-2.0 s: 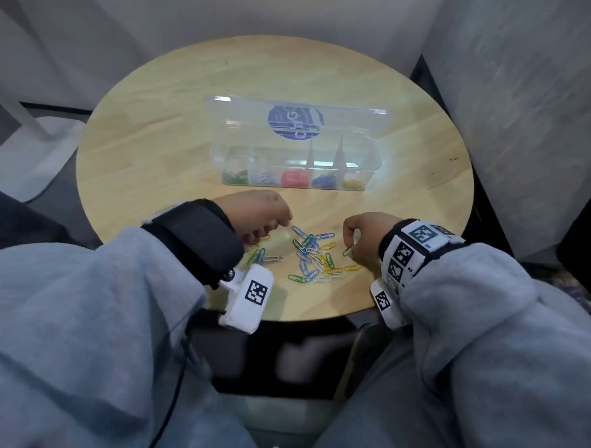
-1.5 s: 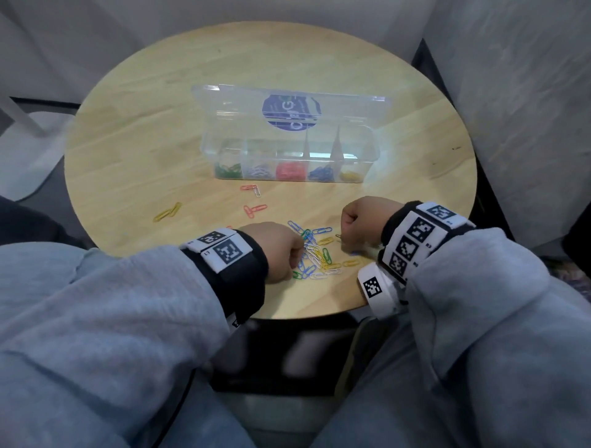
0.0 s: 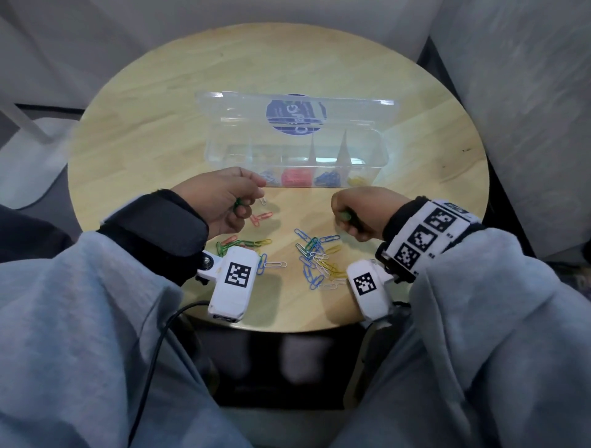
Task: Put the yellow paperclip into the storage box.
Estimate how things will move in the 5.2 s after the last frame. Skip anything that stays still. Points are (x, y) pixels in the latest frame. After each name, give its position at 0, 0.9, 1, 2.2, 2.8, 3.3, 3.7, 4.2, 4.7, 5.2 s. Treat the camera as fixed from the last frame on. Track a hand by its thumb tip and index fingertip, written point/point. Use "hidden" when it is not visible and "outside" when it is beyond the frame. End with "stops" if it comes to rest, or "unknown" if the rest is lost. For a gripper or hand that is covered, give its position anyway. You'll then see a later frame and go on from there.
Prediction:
bunch of green paperclips: (237, 203) (255, 213) (256, 213) (200, 154) (233, 158) stops
bunch of green paperclips: (345, 216) hidden hidden (303, 179) hidden hidden hidden hidden hidden hidden
bunch of red paperclips: hidden hidden hidden hidden hidden hidden hidden hidden (216, 204) (213, 192)
bunch of red paperclips: (260, 218) (260, 218) (260, 218) (260, 218) (260, 218) (257, 219) (261, 214) (271, 223) (338, 192) hidden
left hand: (259, 196)/(262, 184) (264, 201)/(276, 194) (264, 201)/(276, 194) (183, 161)/(200, 128) (198, 132)/(208, 108) (228, 235)/(224, 235) (231, 242)/(226, 243) (226, 222)/(224, 219) (230, 192)/(231, 197) (246, 249)/(245, 241)
right hand: (337, 213)/(344, 216) (317, 245)/(315, 241) (314, 241)/(320, 233) (314, 193)/(288, 170) (251, 140)/(235, 127) (249, 219)/(257, 210) (259, 212)/(263, 211) (272, 221)/(283, 224) (336, 182)/(326, 178) (308, 202)/(314, 205)

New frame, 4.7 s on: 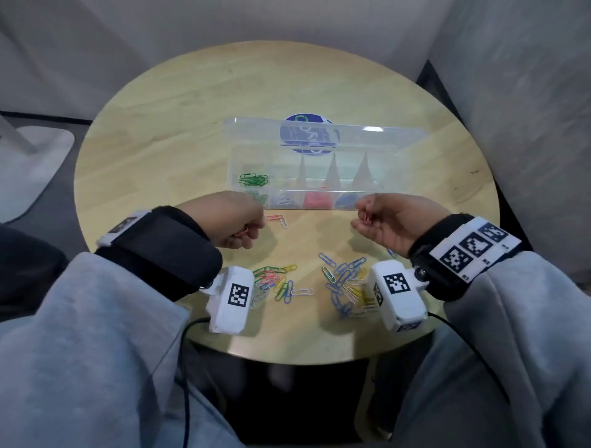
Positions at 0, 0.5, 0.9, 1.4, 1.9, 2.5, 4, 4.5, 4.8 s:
bunch of red paperclips: (244, 231) (242, 219) (241, 209) (239, 196) (188, 173) (240, 188) hidden hidden hidden
left hand: (257, 218)/(261, 224) (272, 276)/(272, 268) (270, 273)/(270, 274) (242, 196)/(235, 197) (191, 161)/(192, 160) (237, 189)/(238, 188) (346, 257)/(345, 246) (346, 270)/(341, 260) (339, 264)/(336, 263)
right hand: (364, 208)/(358, 205) (336, 227)/(343, 231) (330, 232)/(337, 236) (301, 233)/(301, 230) (280, 226)/(280, 226) (329, 166)/(329, 161) (411, 277)/(417, 267) (408, 272)/(408, 268) (410, 263)/(408, 259)

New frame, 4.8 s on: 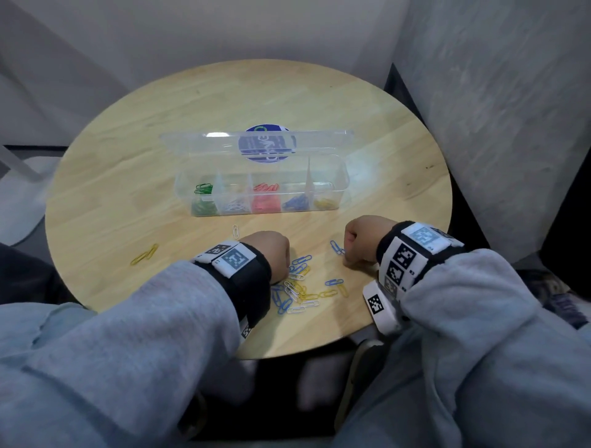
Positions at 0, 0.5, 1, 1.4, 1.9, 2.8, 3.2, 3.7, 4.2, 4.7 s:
bunch of blue paperclips: hidden (287, 255) (263, 220) hidden hidden (230, 250) hidden hidden hidden hidden
left hand: (282, 263)/(283, 263) (286, 253)/(282, 255) (266, 207)/(277, 205) (260, 231)/(251, 243) (268, 254)/(272, 251) (245, 239)/(244, 228) (254, 266)/(266, 259) (252, 271)/(275, 275) (282, 301)/(281, 284) (280, 300)/(275, 289)
right hand: (353, 259)/(351, 255) (342, 238)/(332, 235) (341, 242)/(351, 240) (339, 242)/(345, 242) (329, 257)/(332, 259) (304, 257)/(305, 252) (292, 271)/(302, 263) (308, 253)/(317, 249) (298, 268)/(311, 266) (336, 231)/(336, 226)

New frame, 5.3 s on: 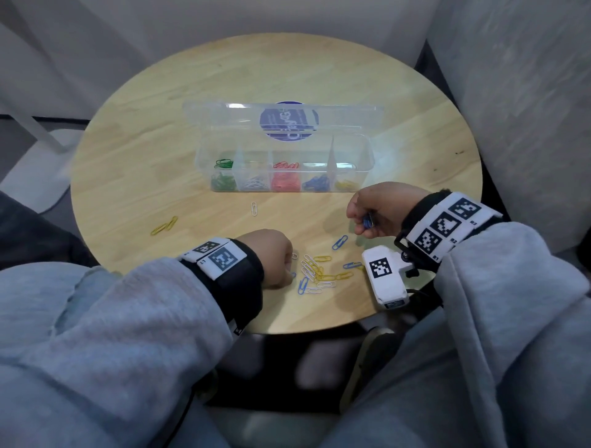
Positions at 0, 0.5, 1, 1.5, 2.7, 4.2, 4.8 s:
bunch of blue paperclips: hidden (292, 245) (265, 214) hidden hidden hidden hidden
bunch of blue paperclips: (368, 221) (368, 220) (368, 219) (367, 218) hidden (335, 220) hidden
left hand: (290, 271)/(286, 271) (288, 251)/(283, 249) (272, 207)/(285, 202) (311, 247)/(300, 248) (301, 253)/(293, 253) (254, 262)/(252, 259) (256, 261)/(258, 262)
right hand: (360, 212)/(353, 217) (351, 261)/(347, 254) (358, 257)/(359, 261) (356, 213)/(356, 211) (352, 235)/(348, 233) (342, 230)/(348, 222) (336, 230)/(332, 231)

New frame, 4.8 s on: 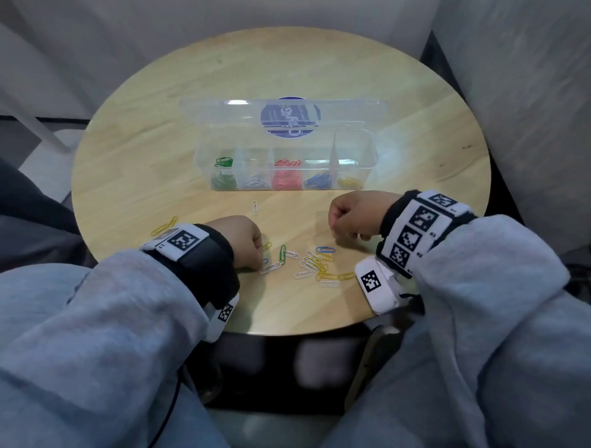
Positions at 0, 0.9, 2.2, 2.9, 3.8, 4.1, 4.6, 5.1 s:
clear plastic storage box: (287, 150) (287, 150) (287, 146) (289, 161) (296, 169) (297, 169) (299, 168) (291, 159)
bunch of blue paperclips: hidden (247, 203) (320, 159) hidden hidden hidden hidden hidden
yellow paperclip: hidden hidden hidden hidden hidden hidden (324, 176) (350, 153)
left hand: (257, 261)/(259, 262) (265, 191)/(274, 182) (256, 171)/(240, 153) (231, 190)/(255, 184) (235, 192)/(255, 195) (234, 193)/(250, 199) (237, 187)/(247, 189) (231, 177)/(243, 173)
right hand: (338, 229)/(335, 230) (336, 175)/(345, 176) (353, 175)/(354, 177) (337, 168)/(318, 158) (334, 172)/(326, 176) (332, 174)/(325, 174) (330, 172)/(315, 175) (358, 148)/(349, 150)

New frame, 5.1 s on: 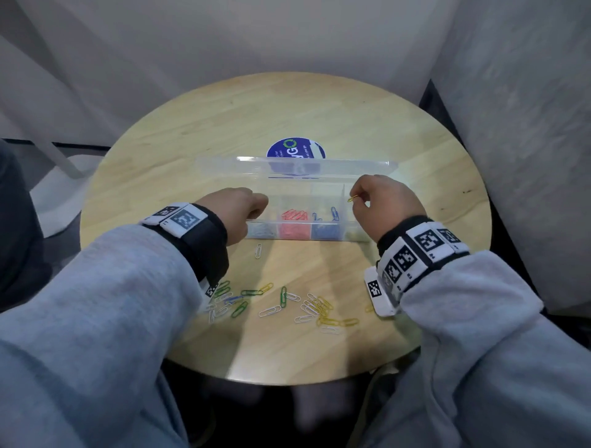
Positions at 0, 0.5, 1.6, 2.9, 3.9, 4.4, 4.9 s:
bunch of yellow paperclips: hidden hidden hidden hidden hidden (306, 290) (322, 264)
left hand: (237, 218)/(248, 216) (280, 252)/(283, 236) (292, 280)/(290, 280) (239, 298)/(244, 297) (254, 308)/(245, 303) (263, 299)/(250, 293) (252, 250)/(263, 253)
right hand: (361, 195)/(352, 195) (353, 227)/(349, 226) (361, 294)/(350, 294) (335, 288)/(333, 284) (309, 301)/(308, 295) (313, 294)/(316, 290) (317, 253)/(305, 257)

